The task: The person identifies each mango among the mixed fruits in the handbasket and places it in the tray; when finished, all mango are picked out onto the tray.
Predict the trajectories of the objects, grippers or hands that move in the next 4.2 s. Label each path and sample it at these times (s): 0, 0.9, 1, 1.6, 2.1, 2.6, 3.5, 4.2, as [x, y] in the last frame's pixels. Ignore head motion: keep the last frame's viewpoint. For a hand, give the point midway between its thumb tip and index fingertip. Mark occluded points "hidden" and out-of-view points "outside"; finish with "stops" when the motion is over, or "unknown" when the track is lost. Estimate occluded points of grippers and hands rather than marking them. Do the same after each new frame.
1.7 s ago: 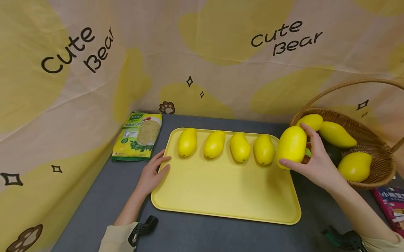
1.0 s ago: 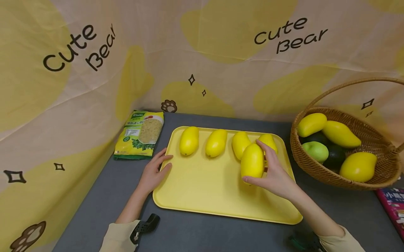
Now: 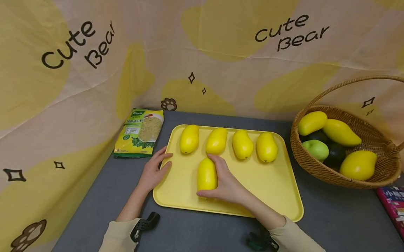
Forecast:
yellow mango: [207, 177] [181, 181] [181, 181] [180, 184] [179, 186] [178, 186] hidden [178, 186]
right hand: [200, 173] [173, 177] [172, 177] [172, 179] stops

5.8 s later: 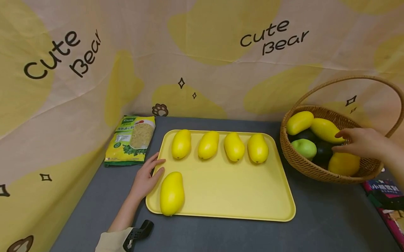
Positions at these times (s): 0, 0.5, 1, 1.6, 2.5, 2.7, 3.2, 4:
yellow mango: [344, 163] hidden hidden [314, 134] [243, 162] [232, 175] [209, 190] [203, 195]

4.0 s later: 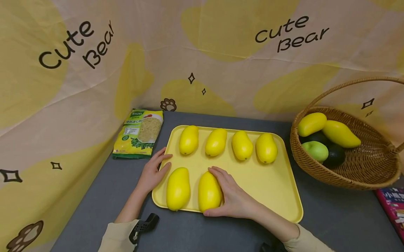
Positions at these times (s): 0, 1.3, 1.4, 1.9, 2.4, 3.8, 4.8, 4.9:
right hand: [204, 190] [208, 185] [210, 183] [239, 172] [293, 136] [309, 118] stops

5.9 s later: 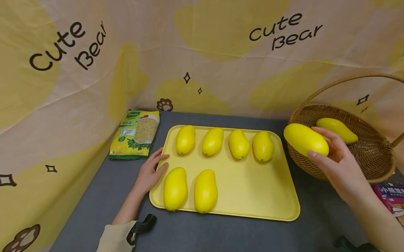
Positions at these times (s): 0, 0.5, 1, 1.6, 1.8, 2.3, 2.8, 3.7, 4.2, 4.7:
yellow mango: [306, 140] [260, 172] [246, 185] [241, 191] stops
right hand: [310, 141] [259, 173] [241, 192] [235, 199] [234, 196] [234, 195] [234, 196] [236, 193] [258, 177] [300, 142]

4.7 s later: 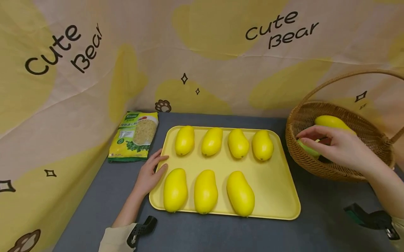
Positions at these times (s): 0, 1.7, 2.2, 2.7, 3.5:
right hand: [298, 140] [327, 128] [327, 125] [325, 128] [332, 126]

